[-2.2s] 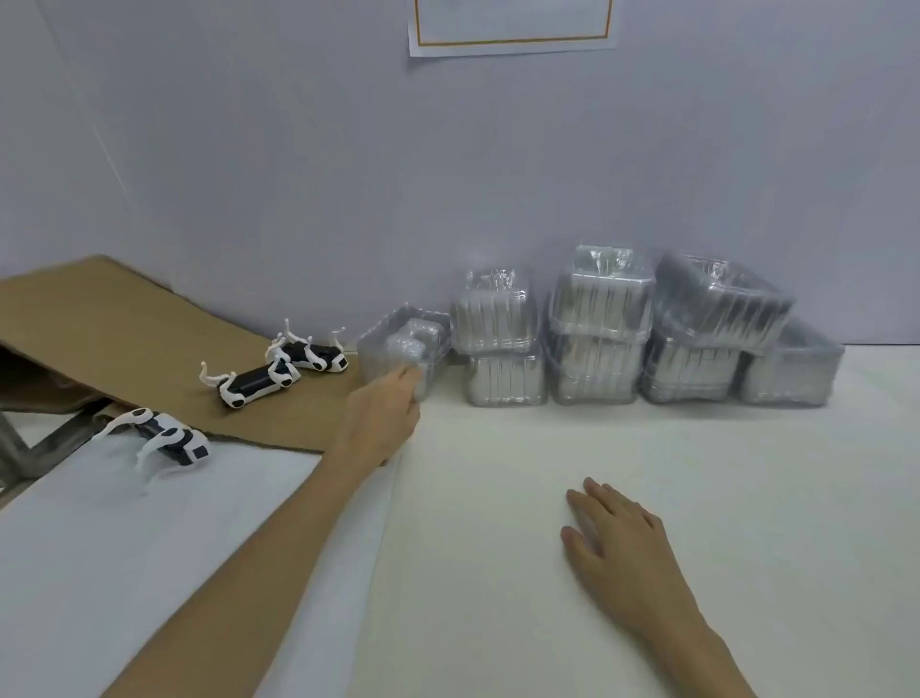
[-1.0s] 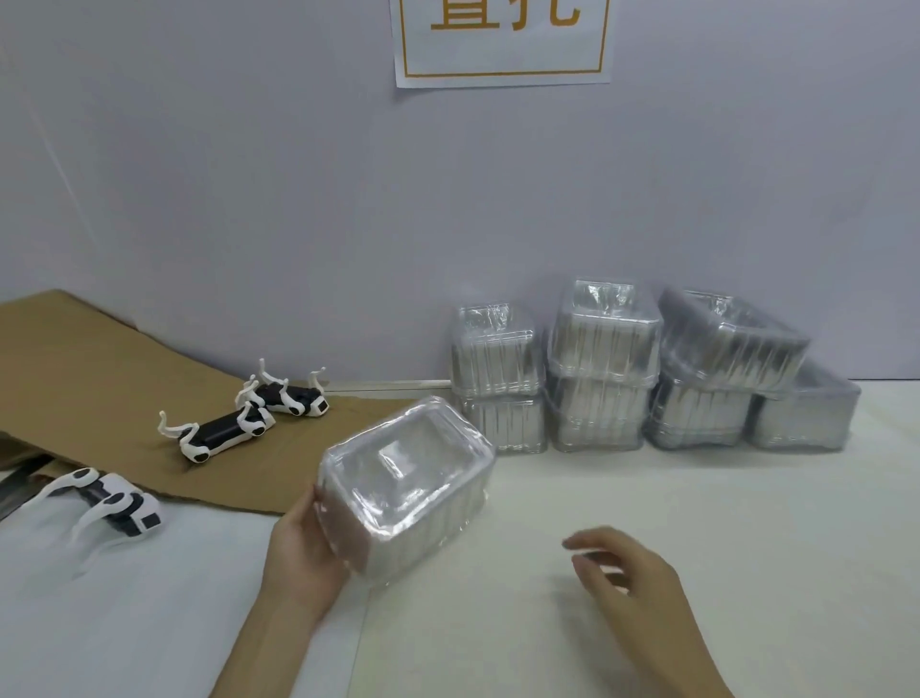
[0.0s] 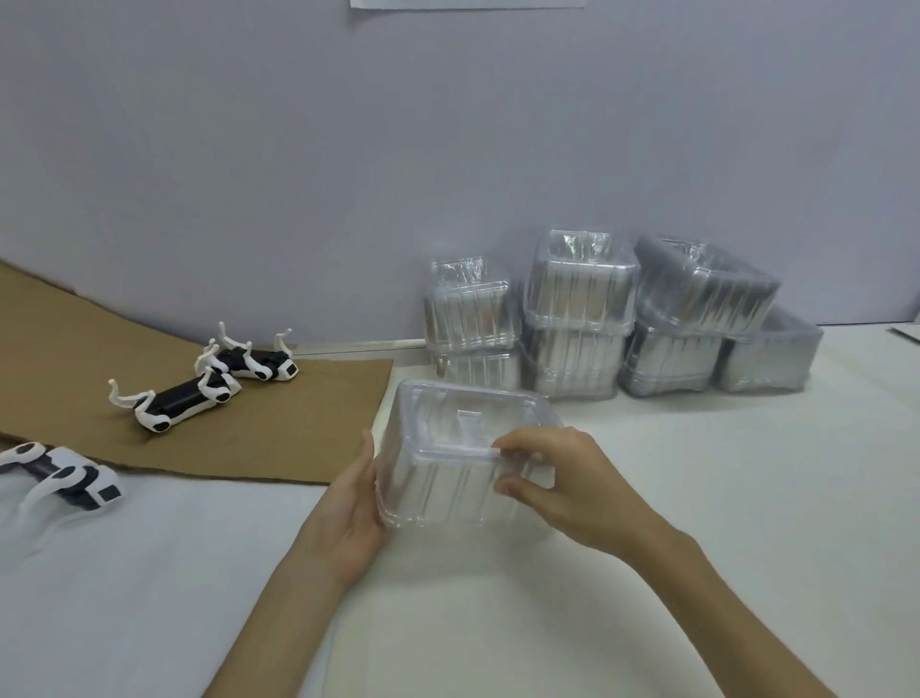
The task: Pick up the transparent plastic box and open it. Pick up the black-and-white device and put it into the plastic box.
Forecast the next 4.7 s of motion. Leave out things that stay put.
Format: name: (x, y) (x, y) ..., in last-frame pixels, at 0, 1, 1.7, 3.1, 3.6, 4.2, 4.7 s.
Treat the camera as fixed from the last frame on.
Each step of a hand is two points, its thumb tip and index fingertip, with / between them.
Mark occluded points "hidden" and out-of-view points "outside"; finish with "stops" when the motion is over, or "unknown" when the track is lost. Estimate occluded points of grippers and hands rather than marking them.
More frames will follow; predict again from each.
stack of clear plastic boxes: (463, 455) (465, 418) (360, 414) (381, 391) stops
clear plastic box: hidden hidden (595, 426) (490, 498) (502, 529) (502, 529) (525, 563)
black-and-white robot dog: (181, 400) (181, 400) (181, 400) (304, 445) (548, 374) (583, 397) (572, 404)
left hand: (375, 428)/(421, 430) (443, 457)/(452, 436) (300, 405)/(313, 392) (254, 377)/(265, 368) (420, 353)/(434, 334) (469, 449)/(421, 417) (474, 553)/(452, 496)
right hand: (494, 483)/(489, 454) (490, 435)/(499, 426) (615, 432)/(620, 415) (473, 547)/(472, 501) (530, 454)/(536, 415) (571, 412)/(556, 417) (588, 406)/(556, 400)

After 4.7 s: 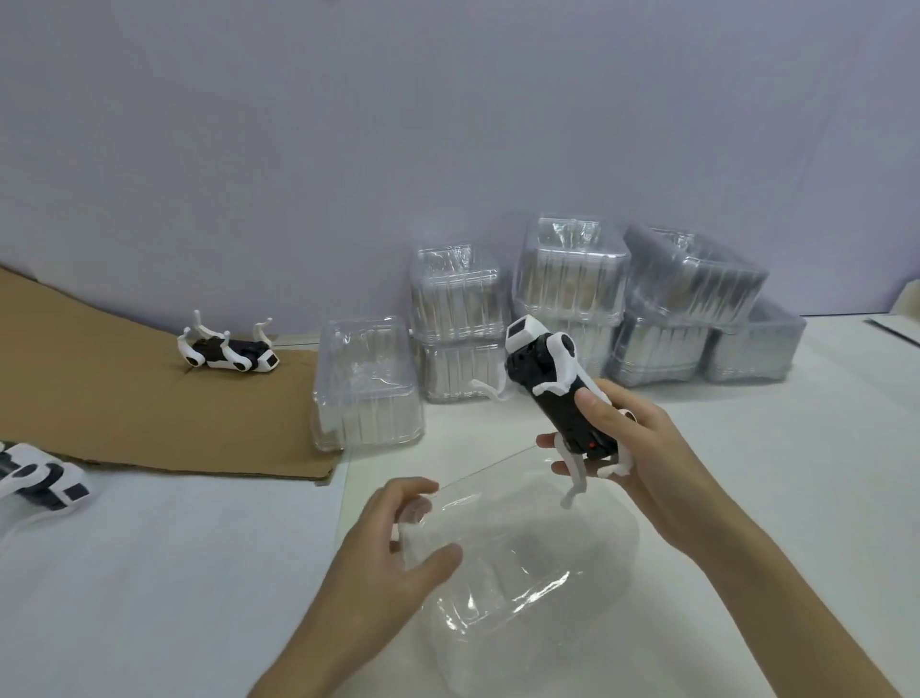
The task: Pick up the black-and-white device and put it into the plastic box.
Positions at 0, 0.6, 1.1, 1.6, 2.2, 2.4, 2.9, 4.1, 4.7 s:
clear plastic box: (517, 561) (495, 578) (497, 573) (497, 566) (488, 540) (474, 484) (468, 485) (480, 508) (481, 506)
black-and-white robot dog: (563, 396) (509, 447) (500, 511) (483, 523) (482, 498) (473, 457) (467, 479) (479, 494) (478, 489)
left hand: (462, 548)/(440, 490) (430, 516)/(422, 459) (420, 520)/(415, 458) (419, 522)/(415, 466) (396, 487)/(422, 494) (395, 470)/(376, 423) (436, 542)/(381, 430) (424, 530)/(411, 492) (416, 522)/(400, 478)
right hand: (580, 398)/(547, 391) (507, 485)/(514, 398) (496, 500)/(487, 476) (476, 511)/(479, 497) (571, 465)/(536, 469) (543, 477)/(548, 408) (516, 558)/(544, 417) (526, 476)/(535, 457) (540, 505)/(544, 449)

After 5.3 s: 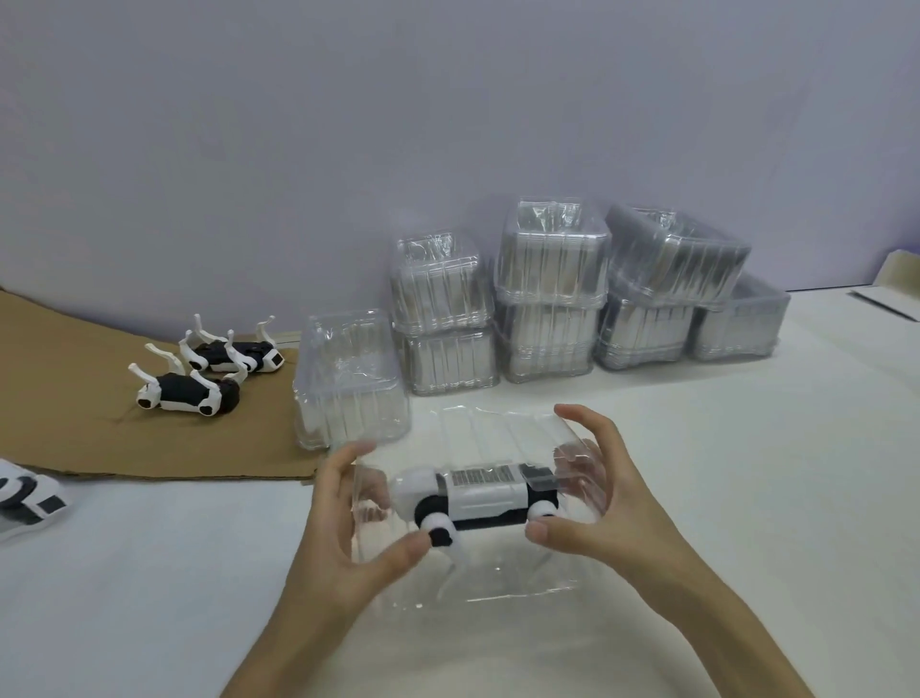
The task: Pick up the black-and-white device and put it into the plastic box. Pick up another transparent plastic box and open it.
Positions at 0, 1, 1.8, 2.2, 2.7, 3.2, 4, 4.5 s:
stack of clear plastic boxes: (351, 379) (351, 379) (351, 379) (339, 374) (339, 388) (409, 422) (444, 415) (448, 418)
clear plastic box: (479, 507) (506, 500) (571, 399) (588, 399) stops
black-and-white robot dog: (482, 498) (500, 473) (559, 382) (572, 379) stops
left hand: (428, 549)/(385, 443) (420, 505)/(423, 457) (406, 514)/(416, 474) (336, 483)/(341, 468) (286, 454)/(327, 455) (370, 419)/(382, 409) (427, 431)/(445, 411) (424, 443)/(445, 422)
right hand: (524, 543)/(553, 405) (464, 561)/(440, 471) (522, 369)/(530, 332) (348, 395)/(334, 372) (382, 374)/(378, 366) (494, 425)/(479, 397) (457, 419)/(450, 393) (434, 454)/(453, 388)

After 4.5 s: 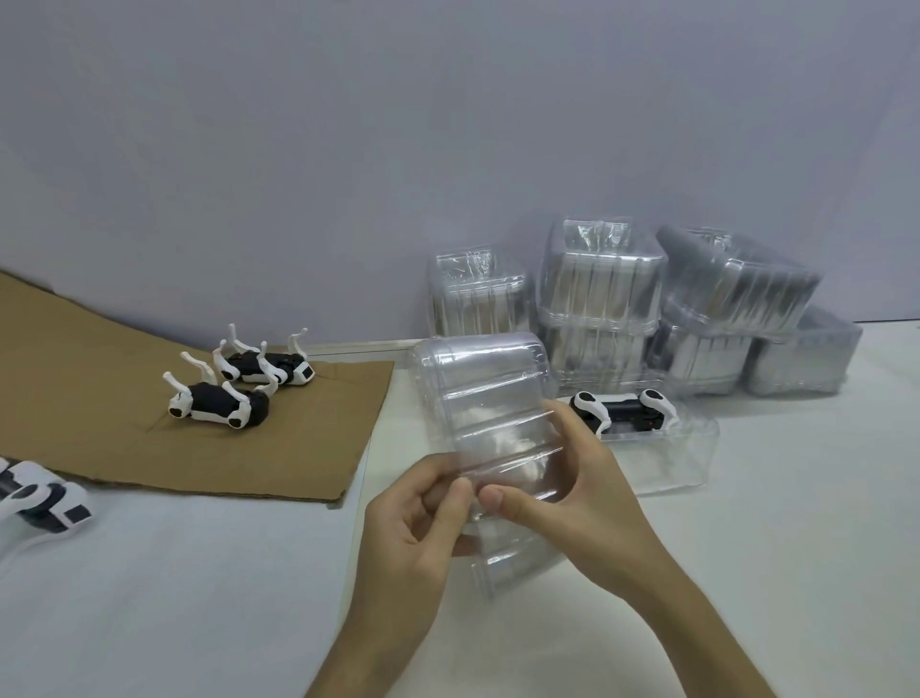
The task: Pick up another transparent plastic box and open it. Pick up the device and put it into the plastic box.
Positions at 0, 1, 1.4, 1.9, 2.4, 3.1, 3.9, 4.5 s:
stack of clear plastic boxes: (493, 453) (340, 437) (371, 358) (380, 357) stops
clear plastic box: hidden (584, 389) (572, 393) (529, 401) (474, 411) (447, 439) (444, 517) (454, 519)
black-and-white robot dog: (218, 403) (218, 403) (218, 403) (218, 403) (218, 403) (218, 403) (216, 401) (329, 352)
left hand: (467, 480)/(492, 458) (264, 449)/(279, 424) (330, 345)/(335, 343) (397, 354)/(432, 356) (488, 485)/(429, 386) (458, 527)/(513, 487) (275, 403)/(245, 386) (309, 366)/(337, 375)
right hand: (476, 493)/(498, 419) (616, 412)/(603, 377) (602, 420)/(578, 384) (604, 399)/(560, 380) (572, 409)/(553, 407) (530, 452)/(523, 422) (523, 443)/(527, 451) (569, 425)/(556, 422)

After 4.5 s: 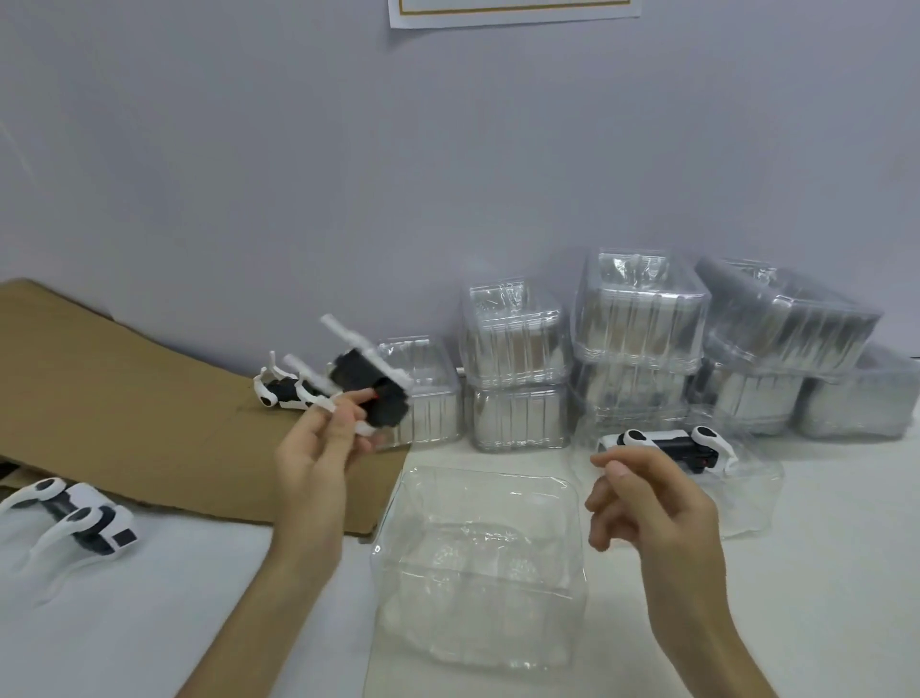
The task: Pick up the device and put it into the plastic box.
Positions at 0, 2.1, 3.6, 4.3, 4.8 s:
clear plastic box: (482, 564) (482, 564) (506, 579) (530, 547) (547, 556)
black-and-white robot dog: (365, 386) (578, 476) (501, 534) (527, 523) (550, 534)
left hand: (348, 402)/(375, 411) (528, 515)/(504, 474) (440, 503)/(446, 462) (444, 513)/(446, 442) (457, 518)/(452, 440)
right hand: (610, 471)/(596, 469) (567, 510)/(613, 417) (507, 538)/(487, 499) (590, 527)/(620, 478) (616, 564)/(623, 506)

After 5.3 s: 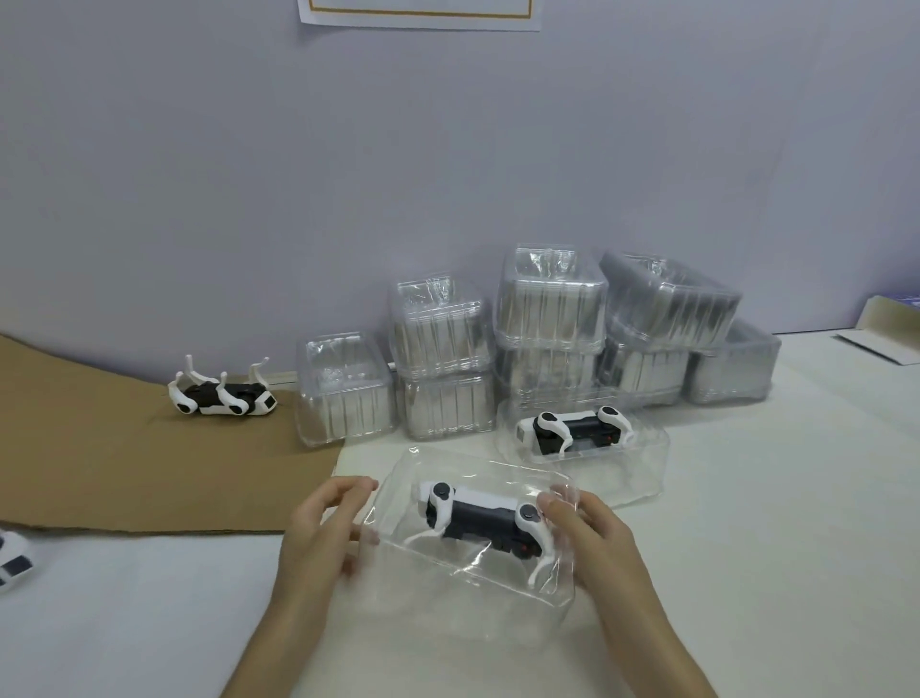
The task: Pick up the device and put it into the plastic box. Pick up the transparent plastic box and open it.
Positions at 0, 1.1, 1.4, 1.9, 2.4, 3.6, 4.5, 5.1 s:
stack of clear plastic boxes: (345, 389) (345, 389) (345, 389) (345, 389) (332, 387) (435, 456) (486, 478) (478, 472)
clear plastic box: (584, 450) (584, 450) (682, 445) (741, 440) stops
black-and-white robot dog: (574, 430) (574, 430) (670, 420) (734, 415) stops
clear plastic box: (471, 544) (473, 453) (552, 454) (623, 447) (611, 447) stops
black-and-white robot dog: (482, 520) (484, 440) (560, 436) (617, 423) (603, 425) stops
left hand: (367, 487)/(380, 490) (308, 468)/(356, 456) (331, 474)/(375, 468) (330, 478)/(370, 475) (299, 479)/(330, 474) (416, 482)/(427, 473) (466, 511)/(480, 505) (460, 526)/(470, 533)
right hand: (533, 503)/(538, 490) (387, 462)/(382, 437) (471, 450)/(459, 425) (499, 419)/(484, 410) (345, 413)/(334, 384) (465, 555)/(454, 462) (479, 500)/(483, 453) (454, 550)/(486, 459)

